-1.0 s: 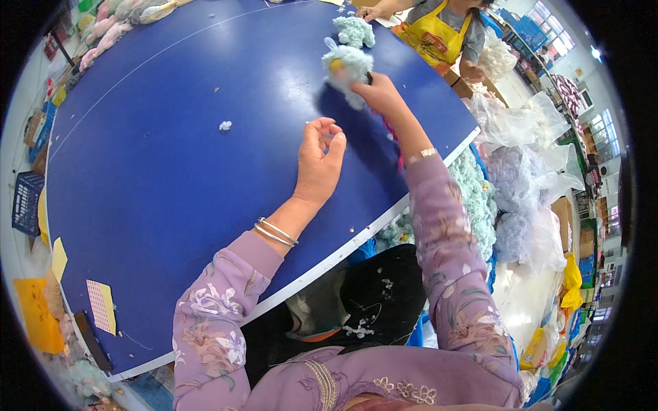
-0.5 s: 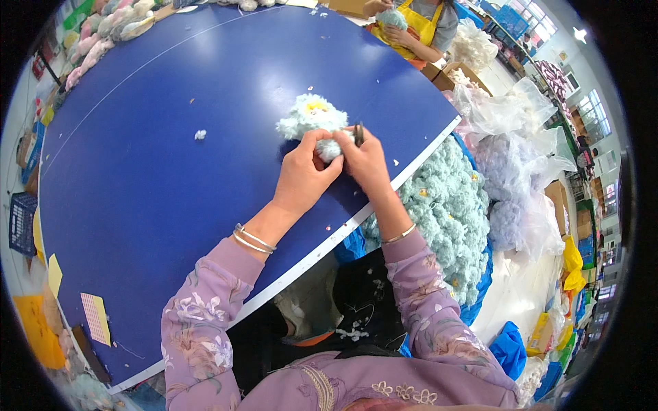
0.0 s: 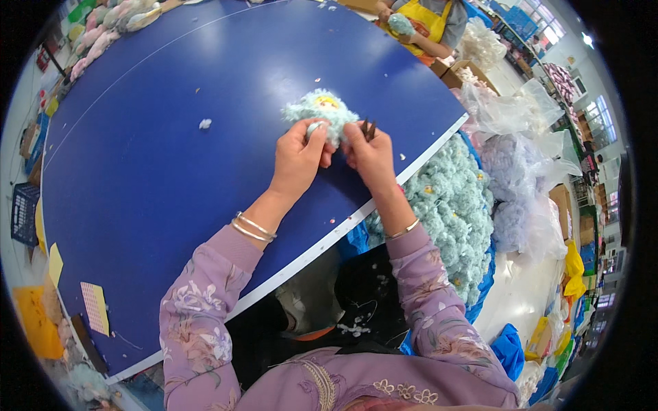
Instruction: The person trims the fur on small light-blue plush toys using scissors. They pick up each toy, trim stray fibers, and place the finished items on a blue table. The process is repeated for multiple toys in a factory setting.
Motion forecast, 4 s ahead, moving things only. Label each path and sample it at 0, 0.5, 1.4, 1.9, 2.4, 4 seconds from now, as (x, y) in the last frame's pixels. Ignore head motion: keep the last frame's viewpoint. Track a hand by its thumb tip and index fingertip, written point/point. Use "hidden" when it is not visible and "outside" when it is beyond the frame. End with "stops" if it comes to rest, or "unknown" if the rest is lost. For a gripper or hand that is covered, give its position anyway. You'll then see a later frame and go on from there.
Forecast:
light-blue plush toy: (321, 114) (319, 117) (481, 80) (364, 126) (331, 135) hidden
small dark scissors with red cord: (368, 130) (373, 129) (512, 146) (412, 142) (375, 155) (253, 255)
left hand: (324, 127)/(329, 128) (322, 129)/(333, 136) (314, 129)/(307, 159) (300, 118)/(306, 143) (325, 128)/(316, 110) (260, 274)/(258, 261)
right hand: (349, 126)/(346, 140) (354, 123)/(346, 133) (496, 125)/(492, 123) (396, 135)/(387, 129) (358, 159)/(362, 139) (297, 237)/(285, 221)

